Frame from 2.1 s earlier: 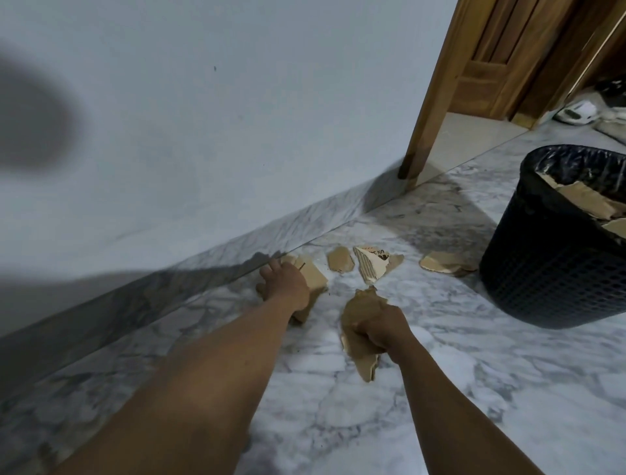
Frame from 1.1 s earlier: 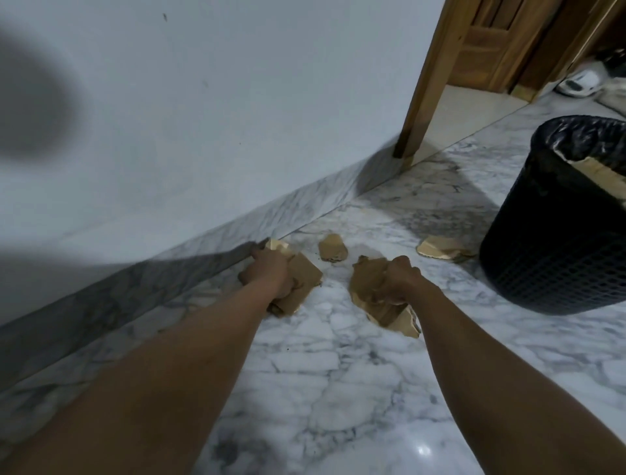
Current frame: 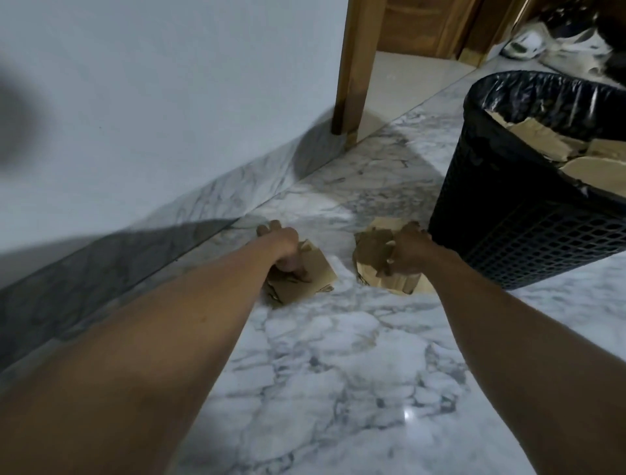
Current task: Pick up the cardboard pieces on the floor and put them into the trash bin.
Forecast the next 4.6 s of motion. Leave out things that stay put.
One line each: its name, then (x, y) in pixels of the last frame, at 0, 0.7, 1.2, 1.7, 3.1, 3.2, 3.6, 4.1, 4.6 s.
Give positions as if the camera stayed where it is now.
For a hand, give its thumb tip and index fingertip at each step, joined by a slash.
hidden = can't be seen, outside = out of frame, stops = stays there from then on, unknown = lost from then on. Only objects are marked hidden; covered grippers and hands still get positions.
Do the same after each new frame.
stack of brown cardboard scraps: (303, 274) (309, 281) (318, 294) outside outside (616, 49) (581, 115) (549, 159) (564, 155)
large torn cardboard pieces: (382, 260) (372, 263) (356, 301) outside outside outside outside (575, 174) (613, 152)
left hand: (314, 281)/(284, 242) (308, 274)/(292, 251) (309, 305)/(301, 282) outside outside/(595, 18) (625, 32)/(573, 35) (560, 129)/(548, 128) (521, 153)/(538, 151) (546, 141)/(552, 137)
right hand: (381, 272)/(400, 236) (374, 277)/(384, 256) (375, 320)/(375, 296) outside outside outside outside (570, 190)/(574, 164) outside/(612, 160)

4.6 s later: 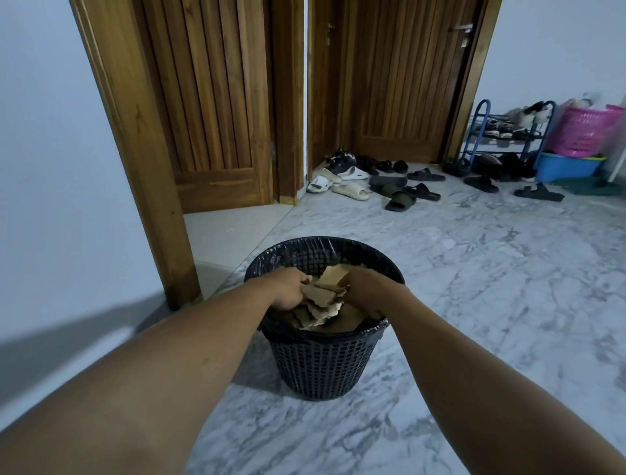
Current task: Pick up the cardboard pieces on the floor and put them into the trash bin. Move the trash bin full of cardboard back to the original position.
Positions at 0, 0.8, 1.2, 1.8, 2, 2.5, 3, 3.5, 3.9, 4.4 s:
black mesh trash bin: (324, 318) (330, 299) (335, 268) outside outside outside outside outside outside outside
left hand: (299, 293)/(308, 284) (266, 298)/(272, 291) (259, 268)/(261, 258) outside unknown
right hand: (346, 291)/(343, 288) (379, 293)/(385, 290) (409, 295)/(406, 286) unknown

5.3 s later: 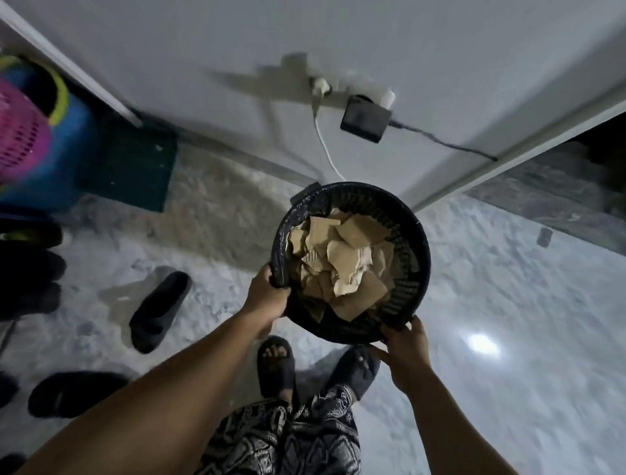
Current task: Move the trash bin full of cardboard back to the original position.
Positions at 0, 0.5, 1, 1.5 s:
black mesh trash bin: (350, 262) (352, 265) (356, 263) (363, 240)
left hand: (289, 287)/(288, 264) (328, 300)/(289, 261) (331, 319)/(300, 256) (340, 295)/(309, 233)
right hand: (378, 330)/(394, 313) (368, 317)/(395, 295) (362, 325)/(404, 287) (371, 300)/(408, 262)

